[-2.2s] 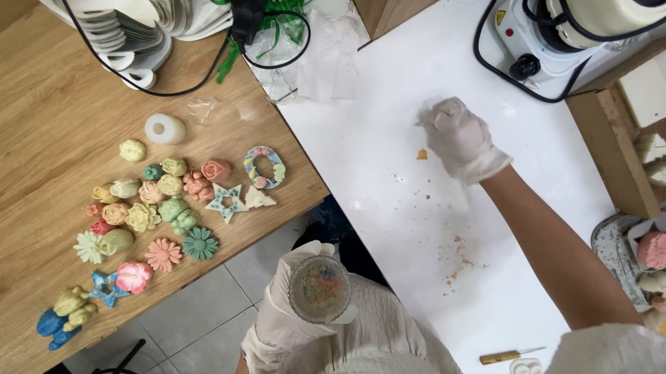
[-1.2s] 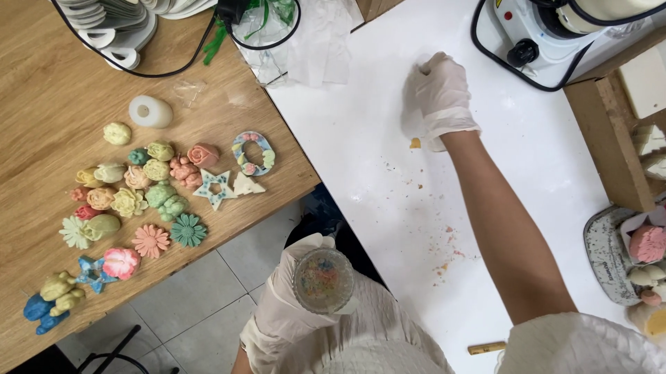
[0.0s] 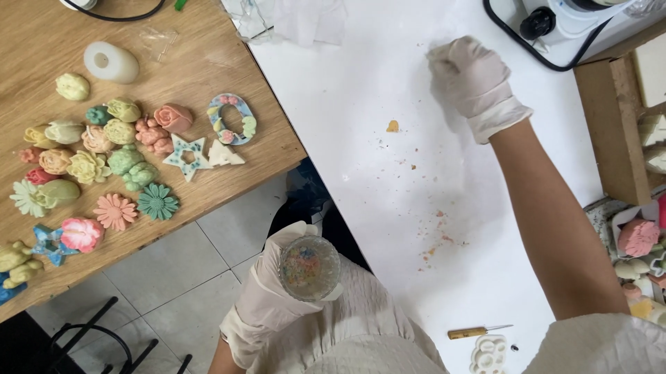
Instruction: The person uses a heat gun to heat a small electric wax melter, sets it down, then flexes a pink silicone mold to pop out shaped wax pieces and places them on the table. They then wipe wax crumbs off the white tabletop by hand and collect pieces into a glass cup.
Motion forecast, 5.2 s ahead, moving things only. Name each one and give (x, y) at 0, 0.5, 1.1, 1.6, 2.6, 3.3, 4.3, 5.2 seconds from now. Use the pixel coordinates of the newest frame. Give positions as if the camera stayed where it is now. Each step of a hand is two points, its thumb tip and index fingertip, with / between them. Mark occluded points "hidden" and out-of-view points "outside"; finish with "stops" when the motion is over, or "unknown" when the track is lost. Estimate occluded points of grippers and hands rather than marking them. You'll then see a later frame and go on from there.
small crumpled tissue: (437, 55) (436, 6) (388, 70) (354, 85) (320, 59) (324, 103) (392, 131) (397, 112)
left hand: (339, 298)/(309, 231) (341, 300)/(312, 228) (337, 297)/(302, 228) (329, 289)/(289, 226) (328, 293)/(298, 227) (333, 285)/(300, 224) (335, 293)/(314, 232) (338, 298)/(321, 240)
right hand: (435, 68)/(440, 77) (441, 16)/(442, 15) (400, 76)/(386, 82) (355, 93)/(352, 98) (328, 68)/(324, 69) (336, 108)/(324, 109) (393, 137)/(384, 146) (406, 114)/(398, 111)

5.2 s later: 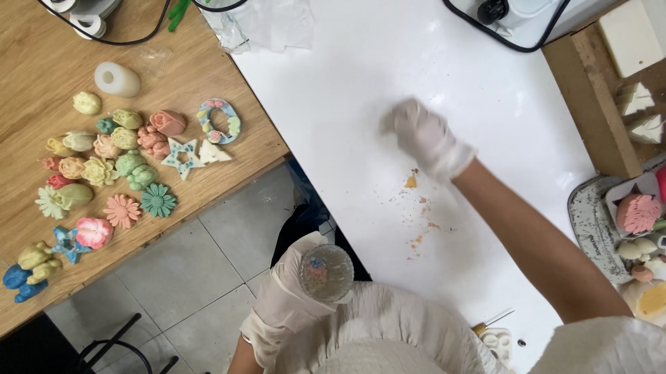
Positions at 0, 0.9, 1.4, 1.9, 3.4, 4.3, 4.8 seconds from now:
small glass cup: (326, 273) (333, 275) (338, 277) (342, 274) (331, 262) (330, 258) (336, 264)
small crumpled tissue: (390, 121) (452, 54) (453, 76) (468, 142) (389, 229) (334, 264) (341, 271)
colored wax crumbs: (418, 210) (418, 210) (418, 210) (418, 210) (371, 243) (390, 251) hidden
left hand: (344, 300)/(324, 244) (347, 300)/(328, 244) (355, 302)/(333, 245) (364, 295)/(333, 243) (344, 284)/(323, 240) (343, 276)/(330, 242) (350, 282)/(336, 257)
right hand: (399, 122)/(391, 120) (449, 60)/(446, 61) (443, 96)/(441, 95) (459, 152)/(454, 154) (387, 230)/(387, 232) (350, 265)/(345, 261) (360, 269)/(353, 267)

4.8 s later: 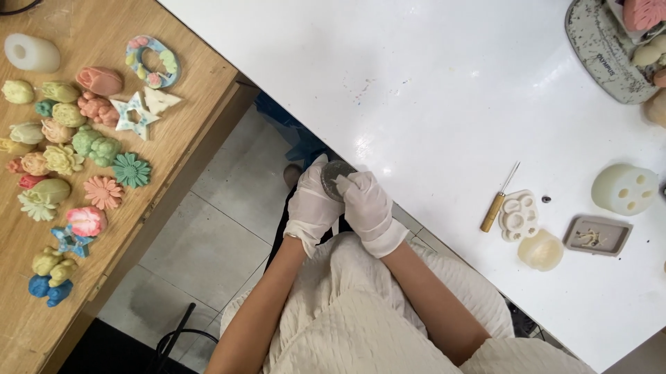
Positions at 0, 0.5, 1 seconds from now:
small crumpled tissue: (342, 183) (478, 62) (424, 90)
right hand: (361, 176)/(352, 175) (484, 61)/(486, 63) (428, 94)/(429, 98)

